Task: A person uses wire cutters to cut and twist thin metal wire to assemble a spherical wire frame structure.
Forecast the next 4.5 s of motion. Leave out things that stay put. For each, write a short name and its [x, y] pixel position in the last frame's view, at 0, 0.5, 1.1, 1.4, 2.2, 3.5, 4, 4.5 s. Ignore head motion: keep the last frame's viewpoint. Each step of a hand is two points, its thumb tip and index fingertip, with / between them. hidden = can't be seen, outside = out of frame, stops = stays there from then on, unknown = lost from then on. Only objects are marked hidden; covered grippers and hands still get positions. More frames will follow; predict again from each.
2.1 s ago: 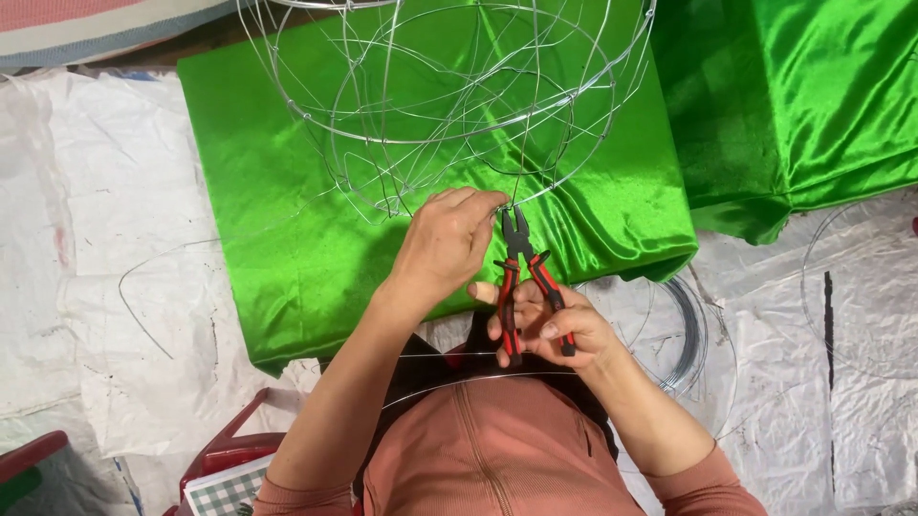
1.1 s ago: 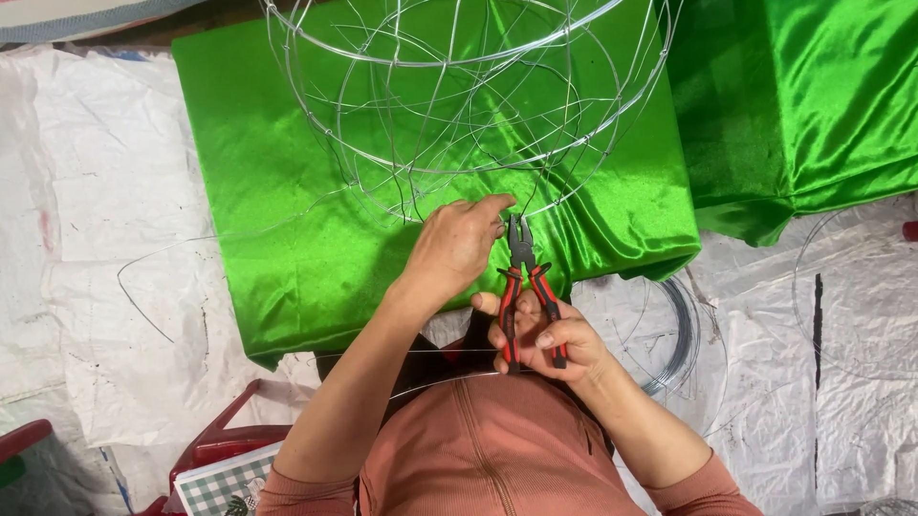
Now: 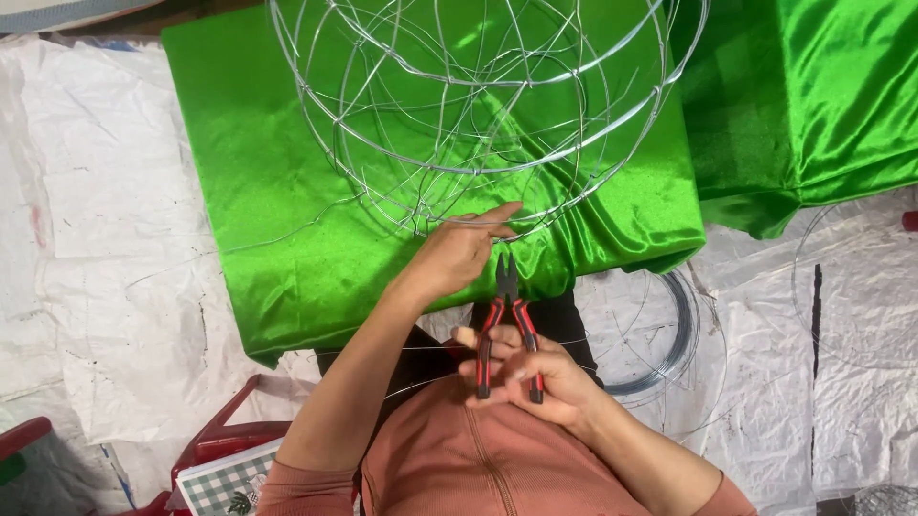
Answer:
red and black pliers: [508, 312] [571, 278] [596, 240] stops
spherical wire frame: [480, 93] [472, 93] [456, 82] [449, 80] [450, 102] [452, 95] [461, 95] [454, 87]
left hand: [482, 245]/[525, 206] [486, 245]/[532, 203] [531, 212]/[529, 203] [519, 210]/[515, 208] [524, 224]/[497, 239] [543, 215]/[519, 174] [535, 221]/[542, 208] [526, 226]/[528, 230]
right hand: [515, 381]/[489, 334] [567, 319]/[564, 290] [501, 251]/[484, 234] [486, 240]/[477, 235] [494, 246]/[482, 271] [502, 235]/[484, 245] [501, 238]/[488, 256] [487, 236]/[481, 256]

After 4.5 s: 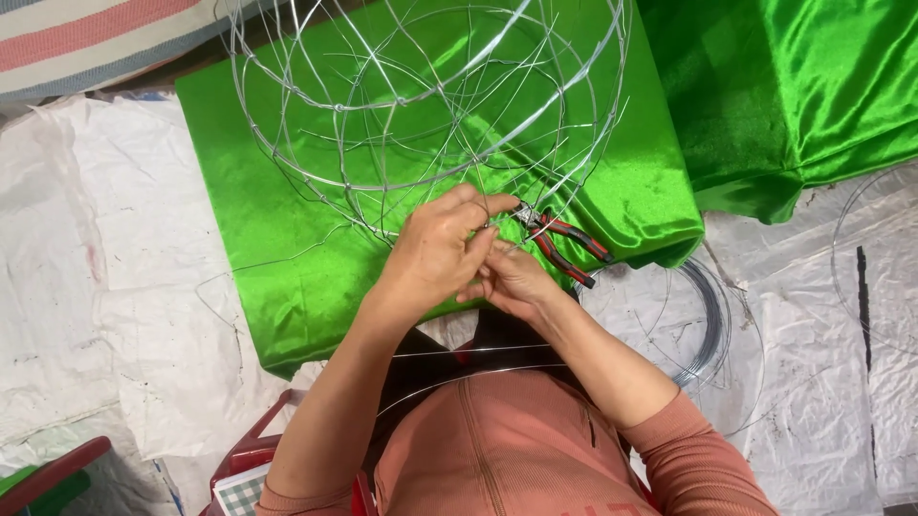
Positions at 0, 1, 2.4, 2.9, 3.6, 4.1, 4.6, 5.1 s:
red and black pliers: [554, 236] [554, 236] [554, 236] [554, 236] [539, 241] [567, 247] [481, 330] [470, 323]
spherical wire frame: [427, 103] [455, 123] [458, 94] [459, 93] [446, 92] [443, 91] stops
left hand: [496, 228]/[499, 231] [469, 288]/[472, 273] [477, 256]/[479, 251] [486, 268]/[480, 230] [495, 243]/[495, 244] [491, 231]/[493, 234] stops
right hand: [477, 241]/[473, 260] [530, 296]/[522, 284] [493, 256]/[501, 260] [489, 252]/[506, 251] [555, 254]/[574, 240] [574, 262]/[595, 260] [529, 370]/[533, 347] [520, 365]/[515, 334]

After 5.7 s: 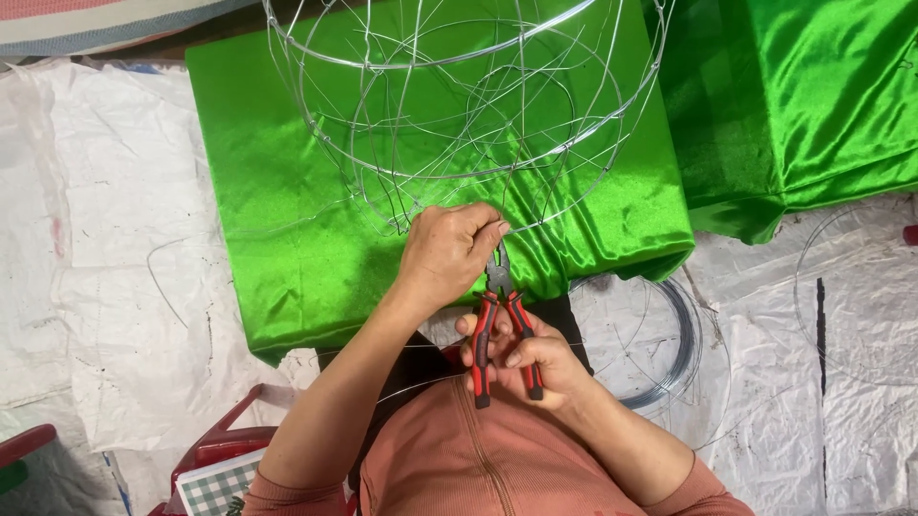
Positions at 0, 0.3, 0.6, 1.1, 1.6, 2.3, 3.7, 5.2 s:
red and black pliers: [502, 308] [503, 309] [506, 308] [510, 306] [503, 316] [549, 289] [535, 264] [502, 319]
spherical wire frame: [466, 93] [456, 95] [456, 92] [461, 90] [467, 99] [465, 101] [465, 105] [476, 156]
left hand: [498, 227]/[498, 238] [499, 227]/[500, 239] [495, 227]/[495, 236] [497, 224]/[495, 237] [494, 237]/[492, 247] [493, 239]/[487, 245] [493, 242]/[486, 261] [478, 255]/[485, 259]
right hand: [511, 367]/[508, 331] [501, 371]/[505, 337] [511, 372]/[512, 334] [530, 376]/[513, 328] [508, 376]/[510, 339] [572, 304]/[564, 294] [566, 263]/[568, 262] [521, 372]/[493, 327]

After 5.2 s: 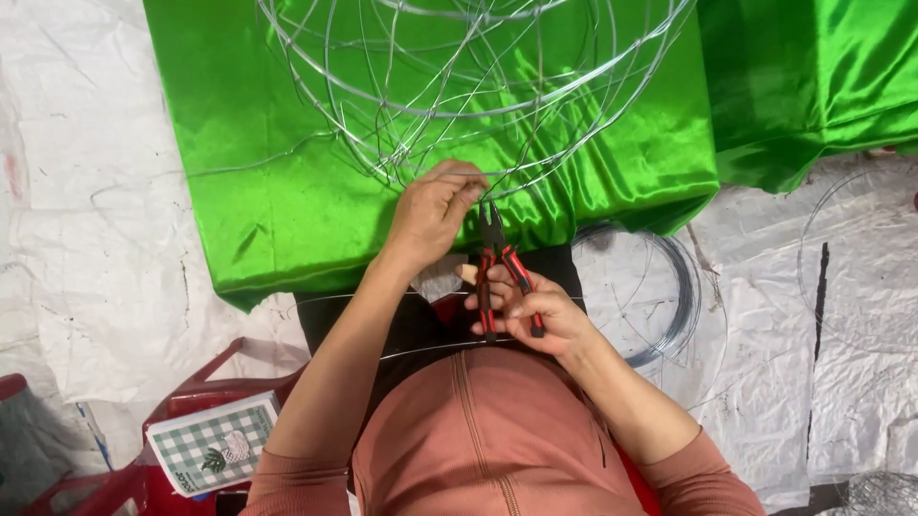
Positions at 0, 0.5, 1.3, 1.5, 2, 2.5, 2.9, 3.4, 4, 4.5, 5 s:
red and black pliers: [499, 262] [491, 261] [486, 257] [483, 255] [519, 267] [532, 224] [532, 216] [517, 219] [520, 218] [542, 232] [676, 146]
spherical wire frame: [476, 69] [482, 74] [494, 81] [496, 79] [500, 71] [496, 62] [492, 55] [495, 54] [498, 59] [492, 63] [498, 29]
left hand: [474, 190]/[482, 195] [473, 200]/[477, 197] [483, 206]/[479, 204] [486, 202]/[479, 200] [497, 206]/[480, 202] [485, 204]/[479, 197] [484, 204]/[470, 193] [477, 204]/[471, 196] [484, 221]/[476, 206] [482, 219]/[486, 190] [443, 315]/[427, 341]
right hand: [517, 322]/[488, 273] [505, 324]/[485, 280] [493, 311]/[500, 276] [493, 307]/[495, 271] [523, 324]/[509, 297] [570, 236]/[556, 228] [572, 229]/[561, 225] [558, 231]/[547, 224] [558, 220]/[561, 228] [571, 245]/[568, 235] [666, 193]/[678, 174]

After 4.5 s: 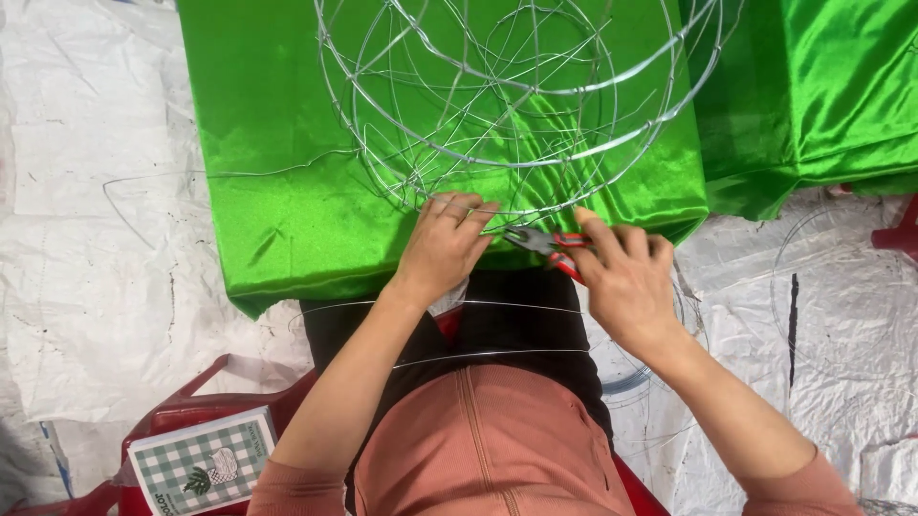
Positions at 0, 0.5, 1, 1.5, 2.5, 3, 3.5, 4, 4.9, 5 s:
red and black pliers: [552, 245] [666, 175] [641, 124] [656, 143] stops
spherical wire frame: [514, 89] [528, 58] [528, 58] [525, 39] [471, 30] [479, 29] [473, 15] outside [430, 15] [437, 13]
left hand: [491, 234]/[497, 206] [468, 315]/[451, 341] [436, 321]/[398, 286] [388, 64]/outside [314, 118]/[289, 81] [342, 134]/[343, 92] [355, 125]/[316, 47] [371, 129]/[280, 31] [344, 168]/[283, 83] [343, 162]/[301, 98]
right hand: [576, 259]/[574, 250] [657, 217]/[668, 200] [633, 171]/[653, 142] [589, 167]/[581, 151] [581, 146]/[588, 132] [572, 155]/[578, 126] [584, 125]/[582, 100] [627, 45]/[613, 31] [561, 79]/[560, 61] [556, 84]/[558, 60]

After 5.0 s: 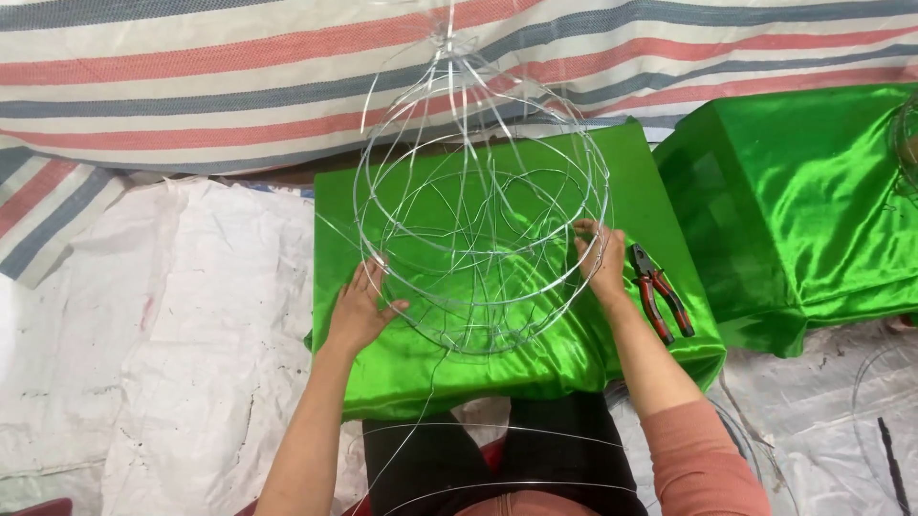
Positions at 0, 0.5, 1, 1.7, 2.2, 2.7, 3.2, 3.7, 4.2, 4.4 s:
left hand: [410, 305]/[384, 260] [413, 305]/[392, 268] [421, 319]/[393, 267] [424, 317]/[390, 268] [426, 318]/[392, 269] [425, 319]/[394, 272] [428, 316]/[396, 270] [430, 320]/[397, 274] [411, 323]/[397, 289] [402, 383]/[404, 374]
right hand: [577, 242]/[577, 226] [574, 251]/[575, 234] [575, 243]/[573, 230] [574, 264]/[583, 242] [574, 261]/[584, 241] [573, 278]/[579, 248] [577, 279]/[580, 247] [608, 228]/[614, 199] [601, 213]/[591, 204] [595, 219]/[583, 217]

